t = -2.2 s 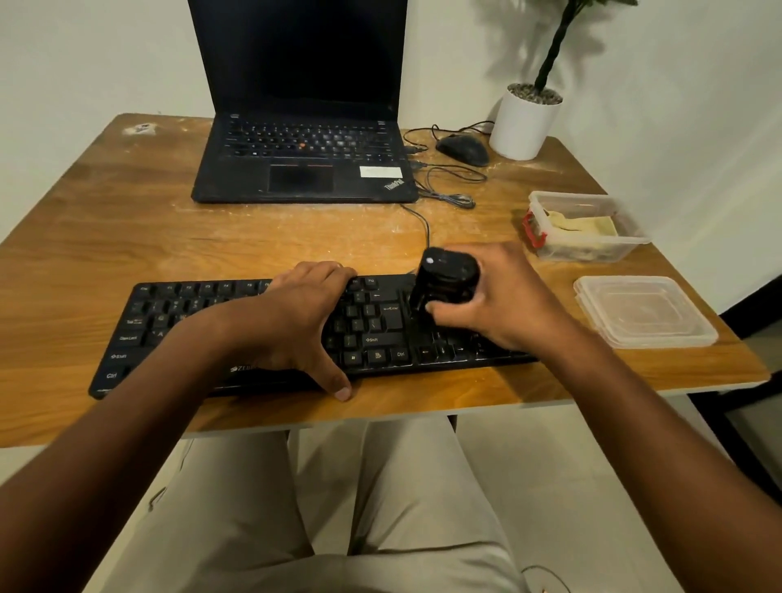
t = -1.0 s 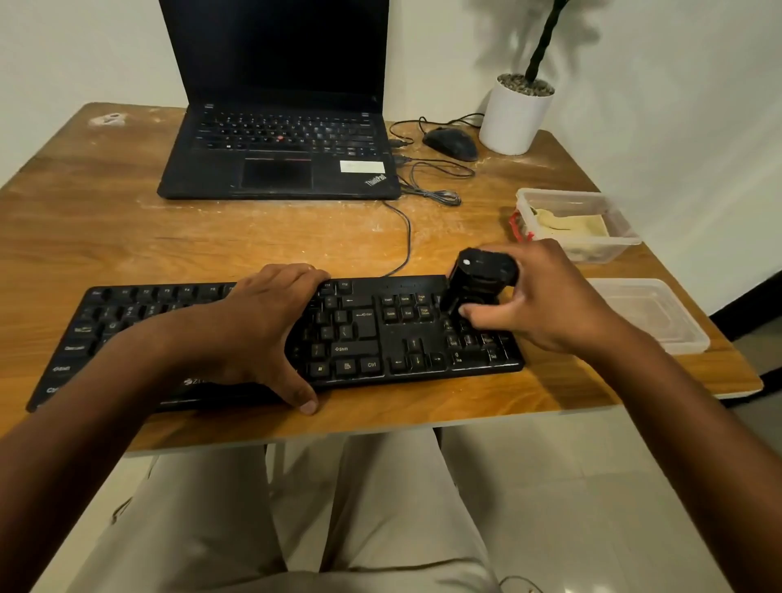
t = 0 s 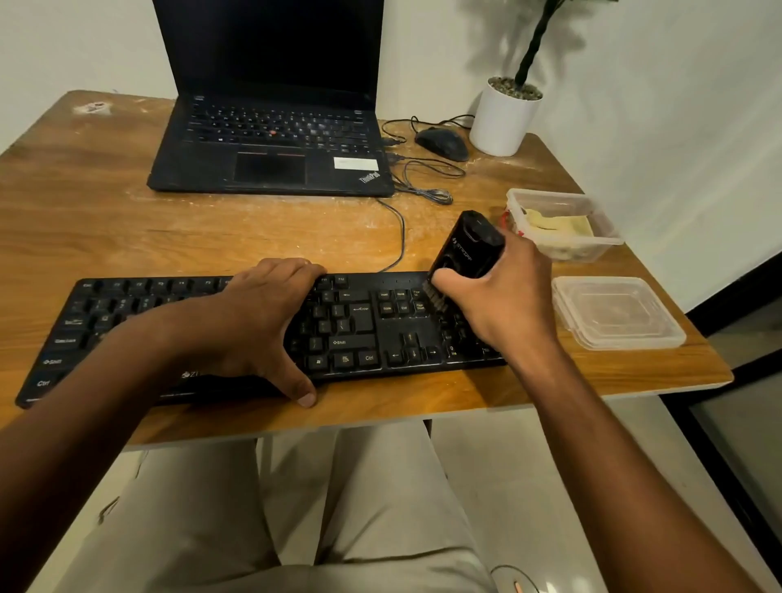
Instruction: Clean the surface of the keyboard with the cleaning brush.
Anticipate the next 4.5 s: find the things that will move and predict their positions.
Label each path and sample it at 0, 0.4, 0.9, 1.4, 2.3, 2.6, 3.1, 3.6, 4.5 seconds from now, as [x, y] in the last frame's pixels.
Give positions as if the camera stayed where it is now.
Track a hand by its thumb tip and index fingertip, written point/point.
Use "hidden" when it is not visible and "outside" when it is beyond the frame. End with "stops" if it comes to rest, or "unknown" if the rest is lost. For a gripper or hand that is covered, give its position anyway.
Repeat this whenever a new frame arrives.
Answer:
black cleaning brush: [467, 252] [484, 227] [470, 231] [472, 238] [472, 245] [479, 235] [461, 254] [483, 265] [487, 279]
right hand: [442, 271]/[464, 257] [453, 242]/[475, 224] [445, 249]/[468, 230] [446, 257]/[467, 241] [445, 263]/[465, 249] [449, 253]/[472, 236] [439, 273]/[458, 256] [453, 282]/[477, 269] [455, 295]/[475, 280]

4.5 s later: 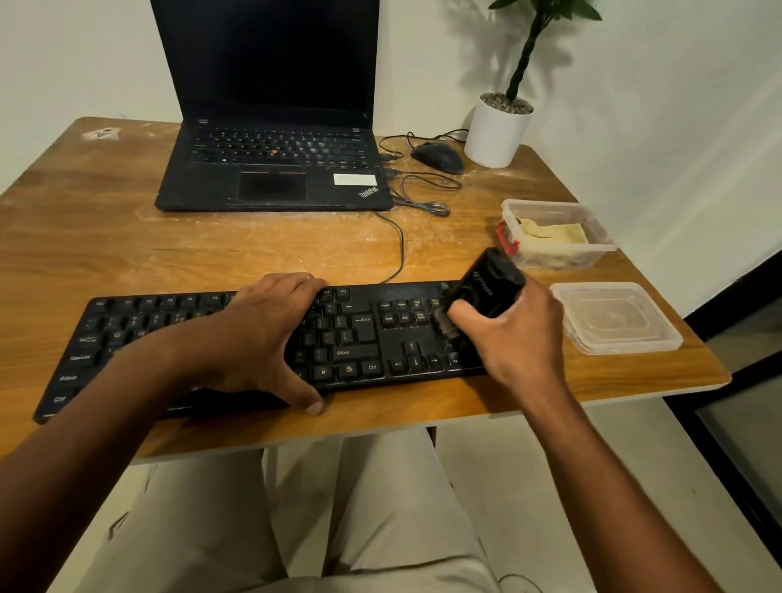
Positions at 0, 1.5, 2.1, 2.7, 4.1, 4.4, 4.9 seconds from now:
black cleaning brush: [484, 287] [486, 289] [482, 301] [476, 321] [551, 307] [499, 304] [509, 263]
left hand: [325, 414]/[332, 276] [400, 397]/[400, 275] stops
right hand: [454, 304]/[473, 289] [455, 301]/[476, 292] [461, 322]/[463, 292] [459, 353]/[451, 314] [516, 320]/[539, 303] [465, 320]/[487, 305] [477, 275]/[499, 257]

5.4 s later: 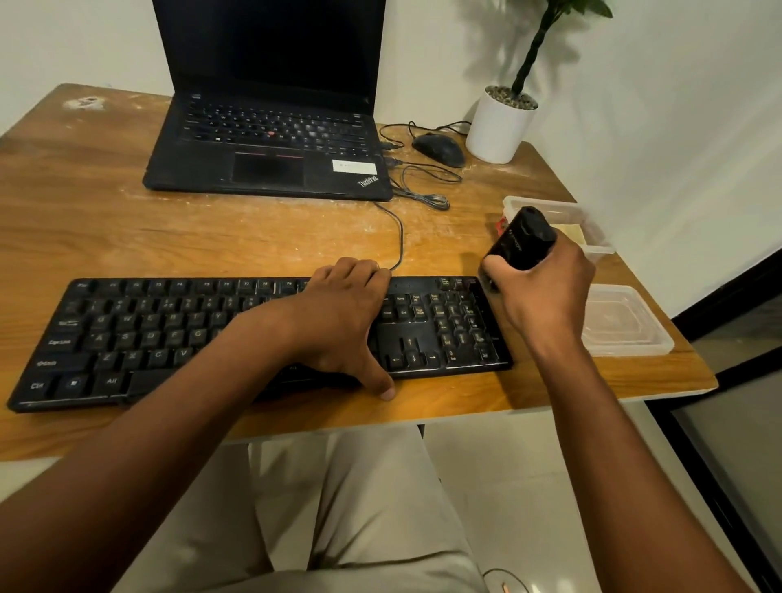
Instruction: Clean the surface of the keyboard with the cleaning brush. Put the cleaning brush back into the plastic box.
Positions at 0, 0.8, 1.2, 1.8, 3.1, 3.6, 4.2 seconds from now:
black cleaning brush: [519, 243] [482, 312] [482, 275] [517, 304] [514, 295] [521, 292] [681, 283]
right hand: [489, 253]/[512, 238] [461, 344]/[458, 310] [455, 301]/[462, 272] [495, 334]/[494, 294] [499, 309]/[541, 239] [514, 285]/[538, 254] [676, 275]/[709, 266]

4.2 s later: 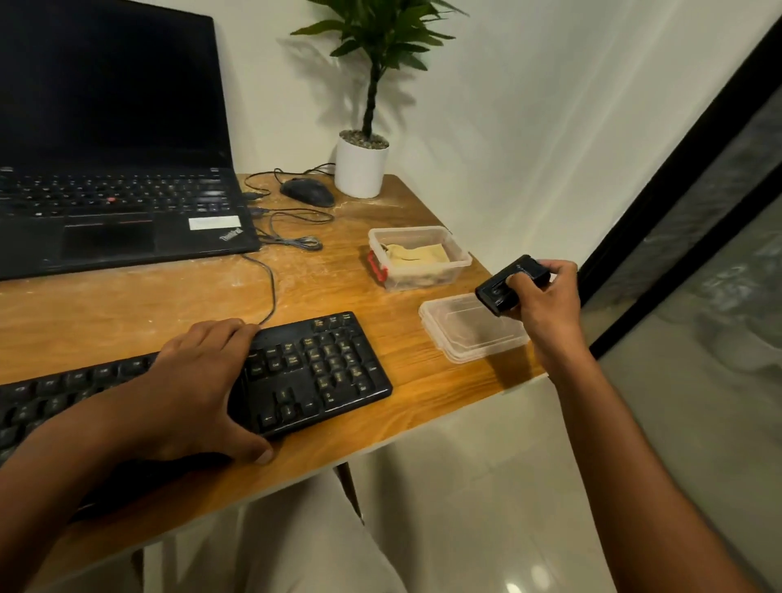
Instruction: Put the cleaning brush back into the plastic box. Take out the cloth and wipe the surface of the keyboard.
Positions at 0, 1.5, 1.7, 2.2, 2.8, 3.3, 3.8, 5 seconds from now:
black cleaning brush: [511, 285] [495, 315] [489, 315] [489, 315] [489, 315] [489, 315] [489, 315] hidden
yellow cloth: [417, 254] [417, 254] [417, 254] [417, 254] [405, 253] [411, 234] [236, 265] outside
left hand: [278, 453]/[261, 315] [280, 453]/[259, 314] [279, 451]/[260, 314] [282, 447]/[258, 311] [282, 446]/[260, 309] [281, 449]/[257, 309] [197, 341]/[153, 240] outside
right hand: [513, 277]/[535, 265] [501, 297]/[523, 310] [481, 259]/[504, 247] [425, 253]/[422, 237] [420, 255]/[423, 248] [418, 219]/[419, 215] [271, 204]/[260, 196] outside

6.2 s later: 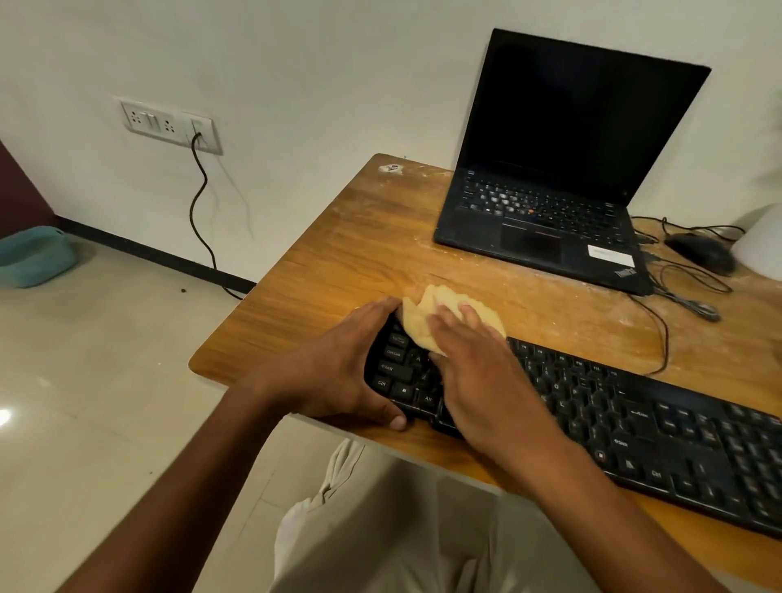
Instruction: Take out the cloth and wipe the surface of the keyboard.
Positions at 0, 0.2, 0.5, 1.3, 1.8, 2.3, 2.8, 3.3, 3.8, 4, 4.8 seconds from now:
yellow cloth: [447, 314] [437, 337] [456, 317] [462, 307] [452, 329] [432, 347] [419, 362] [432, 380] [464, 395] [430, 373] [491, 315]
left hand: [402, 425]/[411, 296] [402, 425]/[406, 289] [401, 426]/[406, 290] [398, 433]/[407, 291] [391, 431]/[407, 290] [387, 431]/[406, 291] [373, 421]/[400, 295] [361, 413]/[401, 294] [366, 416]/[404, 295] [387, 418]/[412, 293] [389, 421]/[414, 293]
right hand: [438, 347]/[427, 297] [418, 387]/[407, 321] [424, 346]/[425, 293] [450, 347]/[454, 297] [421, 374]/[417, 315] [409, 412]/[398, 346] [434, 452]/[391, 388] [456, 472]/[410, 411] [472, 490]/[442, 416] [427, 458]/[409, 388] [475, 365]/[478, 314]

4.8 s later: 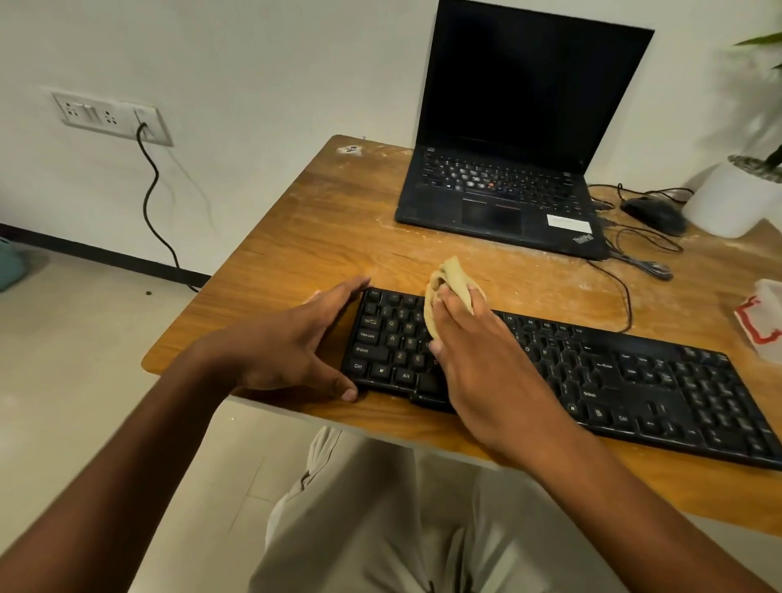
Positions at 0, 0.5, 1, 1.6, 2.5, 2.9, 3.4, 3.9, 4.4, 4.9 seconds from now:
yellow cloth: [451, 289] [419, 263] [388, 272] [471, 303] [495, 314] [482, 300] [473, 327] [484, 321] [499, 329] [496, 346]
right hand: [437, 339]/[438, 289] [397, 297]/[399, 298] [403, 301]/[383, 291] [501, 366]/[458, 324] [520, 388]/[481, 343] [501, 346]/[468, 306] [469, 356]/[457, 335] [485, 357]/[473, 341] [505, 367]/[492, 350] [499, 377]/[485, 360]

